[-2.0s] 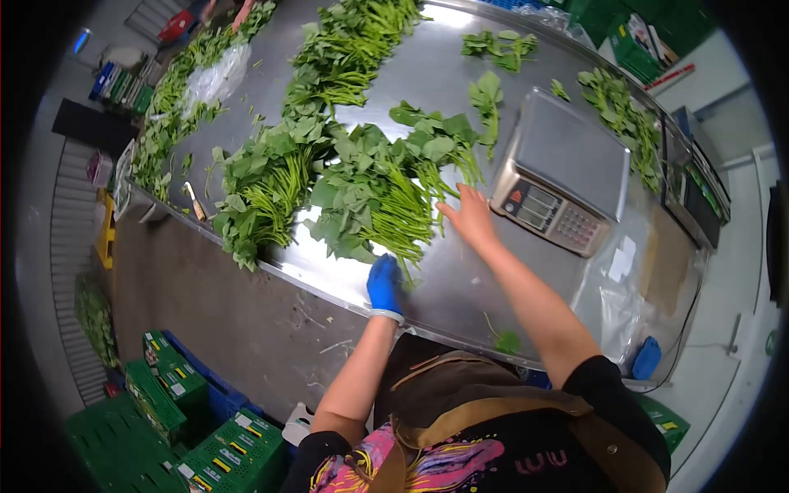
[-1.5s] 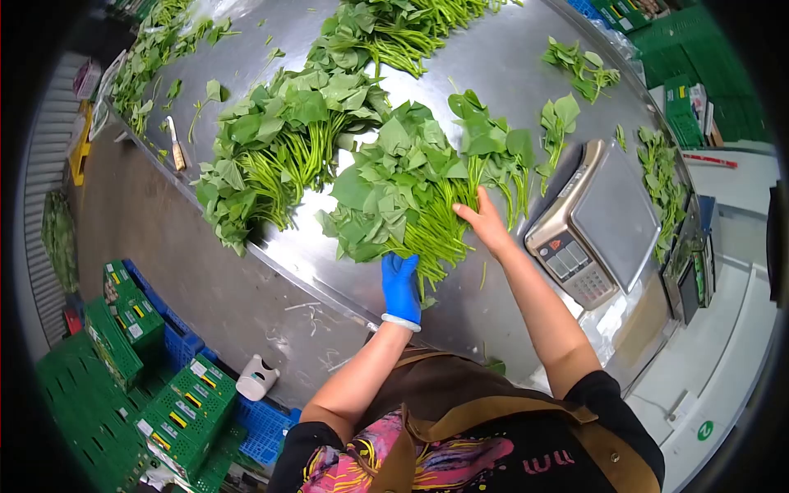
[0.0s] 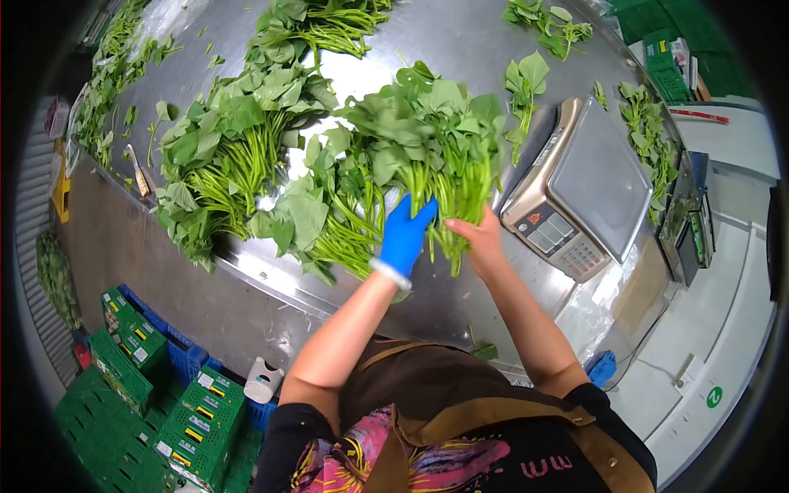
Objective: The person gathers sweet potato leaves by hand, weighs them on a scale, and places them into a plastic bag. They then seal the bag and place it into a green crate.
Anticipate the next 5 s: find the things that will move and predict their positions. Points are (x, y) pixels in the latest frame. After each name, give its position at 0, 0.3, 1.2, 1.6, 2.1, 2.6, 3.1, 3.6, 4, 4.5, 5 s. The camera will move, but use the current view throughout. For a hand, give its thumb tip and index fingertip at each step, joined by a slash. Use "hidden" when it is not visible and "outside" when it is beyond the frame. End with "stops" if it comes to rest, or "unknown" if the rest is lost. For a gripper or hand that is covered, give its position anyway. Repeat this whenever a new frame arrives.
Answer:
bunch of sweet potato leaves: (425, 148) (437, 149) (438, 149) (410, 148) (403, 137) (411, 132) (396, 134) (416, 128) (373, 136) (378, 143) (358, 151)
small bunch of leafy sprigs: hidden hidden hidden hidden hidden hidden (522, 105) (447, 127) (547, 56) (577, 62) (577, 62)
left hand: (434, 205)/(427, 189) (391, 198)/(413, 189) (443, 203)/(447, 194) (440, 207)/(433, 190) (430, 186)/(436, 175) (427, 185)/(430, 175) (433, 186)/(433, 171) (450, 171)/(449, 160) (440, 163)/(446, 155) (444, 185)/(447, 174) (436, 192)/(441, 181)
right hand: (450, 219)/(455, 196) (482, 202)/(467, 202) (465, 208)/(459, 206) (486, 195)/(501, 208) (467, 167)/(463, 173) (441, 202)/(454, 200) (523, 157)/(510, 156) (458, 180)/(458, 181) (534, 123)/(529, 120) (433, 162)/(442, 153) (516, 75)/(514, 34)

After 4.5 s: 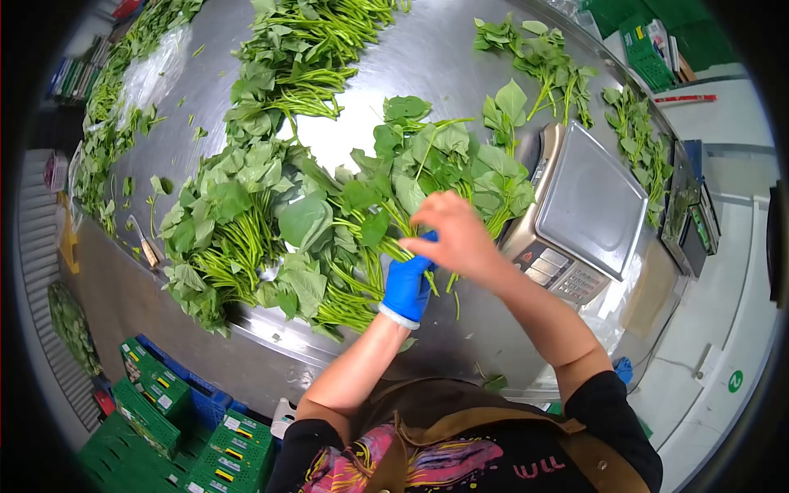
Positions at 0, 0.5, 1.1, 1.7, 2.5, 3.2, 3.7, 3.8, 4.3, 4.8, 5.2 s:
bunch of sweet potato leaves: (364, 210) (346, 218) (341, 220) (373, 209) (358, 219) (355, 221) (395, 208) (403, 207) (405, 219) (377, 208) (382, 227)
left hand: (429, 247)/(433, 233) (424, 253)/(428, 239) (399, 248)/(411, 237) (437, 254)/(446, 241) (412, 273)/(417, 251) (400, 278)/(402, 255) (434, 268)/(432, 258) (445, 272)/(444, 261) (436, 274)/(439, 262) (417, 270)/(410, 251) (421, 304)/(417, 279)
right hand: (412, 234)/(421, 222) (487, 124)/(480, 80) (487, 174)/(505, 176) (451, 260)/(458, 258) (419, 297)/(426, 284) (425, 298)/(424, 290) (481, 259)/(488, 268) (486, 269)/(494, 273) (448, 295)/(463, 297) (443, 289)/(466, 298) (425, 317)/(440, 308)

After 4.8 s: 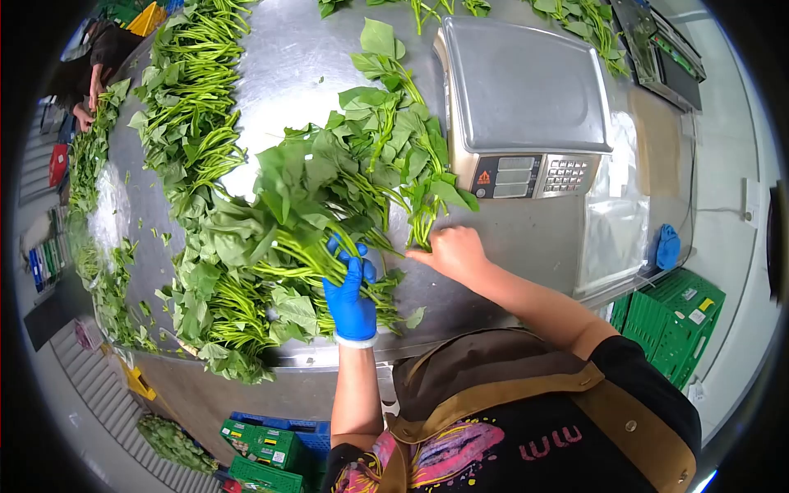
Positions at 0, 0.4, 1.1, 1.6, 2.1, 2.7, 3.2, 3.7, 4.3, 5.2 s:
bunch of sweet potato leaves: (290, 228) (312, 237) (366, 91) (336, 103) (442, 89) (557, 60) (552, 61) (557, 66) (548, 60) (562, 68)
small leaf with thin stalk: hidden hidden hidden hidden hidden hidden hidden (581, 235) (539, 241) (539, 241)
left hand: (355, 260)/(343, 245) (386, 284)/(376, 261) (372, 159)/(349, 141) (363, 157)/(362, 148) (500, 182)/(473, 155) (585, 131)/(559, 100) (538, 102)/(537, 102) (578, 258)/(582, 255) (494, 185)/(494, 181) (516, 168)/(508, 154)
right hand: (414, 254)/(444, 251) (392, 296)/(405, 280) (431, 194)/(443, 194) (574, 143)/(564, 127) (522, 172)/(517, 148) (575, 126)/(584, 112) (556, 103)/(561, 92) (565, 93)/(567, 90) (550, 97)/(561, 85) (536, 180)/(526, 165)

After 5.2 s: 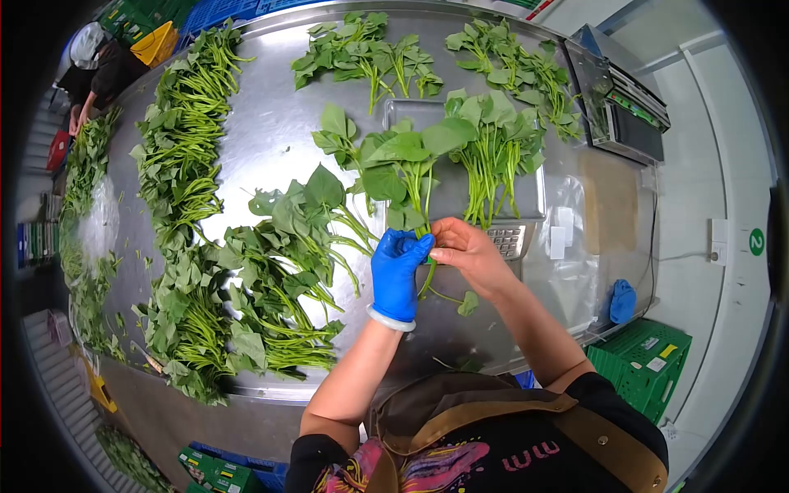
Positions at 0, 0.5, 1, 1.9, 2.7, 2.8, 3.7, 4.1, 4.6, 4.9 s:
bunch of sweet potato leaves: (277, 290) (277, 290) (283, 280) (304, 282) (293, 306) (293, 307) (243, 355) (266, 366) (267, 400) (257, 424)
left hand: (422, 241)/(416, 229) (439, 314)/(443, 302) (332, 280)/(325, 280) (352, 314)/(341, 312) (322, 316)/(330, 294) (322, 318)/(326, 295) (255, 348)/(253, 334) (301, 368)/(291, 351) (293, 397)/(293, 386) (261, 418)/(258, 409)
right hand: (434, 252)/(429, 239) (492, 191)/(491, 182) (365, 264)/(359, 239) (333, 305)/(334, 290) (350, 285)/(353, 279) (347, 282)/(348, 278) (348, 268)/(366, 269) (307, 372)/(310, 366) (297, 403)/(291, 398) (257, 325)/(257, 293)

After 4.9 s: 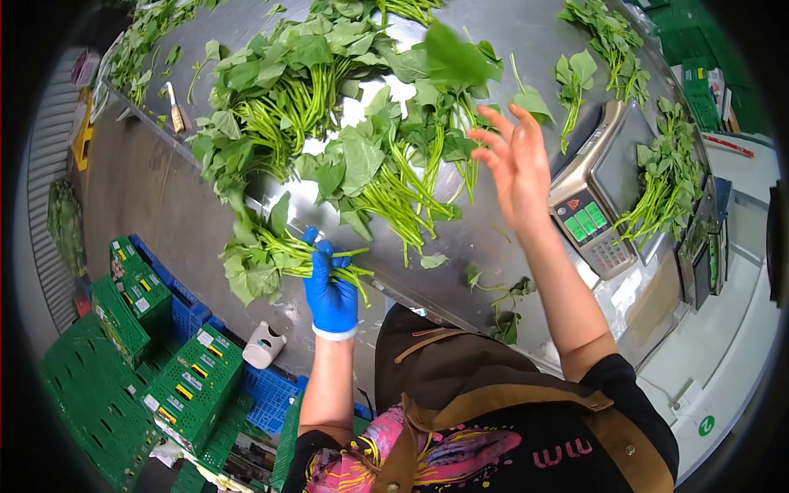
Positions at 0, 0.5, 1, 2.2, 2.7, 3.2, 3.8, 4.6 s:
bunch of sweet potato leaves: (663, 182) (663, 182) (663, 182) (663, 182) (657, 183) (652, 183) (633, 169) (633, 169)
bunch of sweet potato leaves: (284, 256) (351, 206) (351, 214) (395, 214) (700, 180) (666, 170) hidden hidden
brown translucent sheet: (653, 302) (653, 302) (653, 302) (653, 302) (653, 302) (653, 302) (658, 301) (605, 307)
left hand: (318, 253)/(319, 238) (379, 220)/(371, 206) (384, 229)/(377, 215) (421, 259)/(413, 228) (679, 208)/(679, 196) (636, 201)/(628, 180) (550, 177)/(550, 169) (632, 197)/(644, 191)
right hand: (486, 142)/(499, 115) (394, 230)/(407, 205) (447, 193)/(447, 178) (535, 266)/(532, 265) (707, 243)/(698, 241) (665, 244)/(671, 238) (631, 302)/(642, 303) (662, 238)/(672, 223)

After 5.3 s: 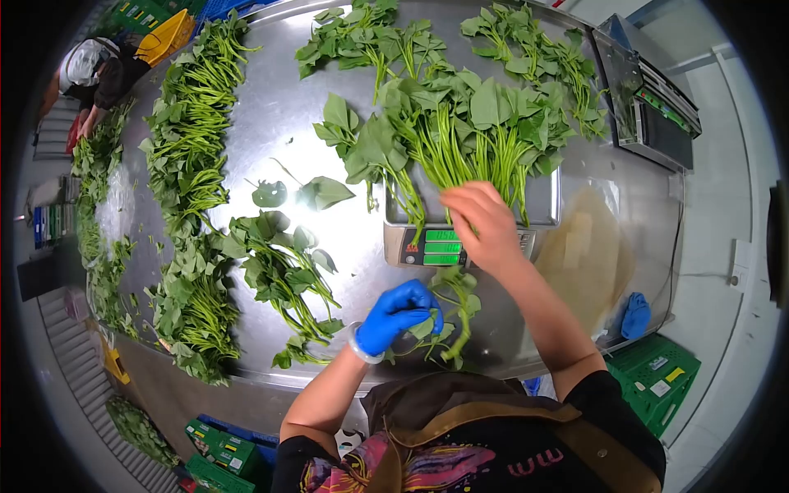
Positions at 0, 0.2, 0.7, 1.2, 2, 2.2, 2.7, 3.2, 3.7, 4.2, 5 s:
thin leafy sprig: (454, 314) (420, 340) outside hidden hidden hidden hidden hidden hidden hidden hidden
sweet potato sprig with broad leaves: (340, 129) (340, 129) (341, 137) (304, 180) (464, 102) hidden hidden hidden hidden hidden hidden
leafy sweet potato stem: hidden hidden hidden hidden hidden hidden (298, 276) (277, 281) (270, 286) (260, 320) (450, 149)
left hand: (425, 316)/(422, 311) (391, 318)/(389, 314) (374, 205)/(362, 201) (366, 284)/(373, 281) (379, 199)/(373, 190) (419, 197)/(401, 169) (447, 205)/(432, 172) (332, 292)/(328, 295) (287, 304)/(272, 300) (316, 334)/(325, 324) (361, 312)/(354, 298)
right hand: (455, 225)/(444, 209) (441, 345)/(421, 319) (437, 16)/outside (361, 284)/(372, 264) (526, 203)/(541, 191) (532, 202)/(544, 191) (518, 193)/(528, 176) (390, 322)/(381, 312) (317, 287)/(323, 278) (345, 361)/(350, 355) (507, 270)/(515, 247)

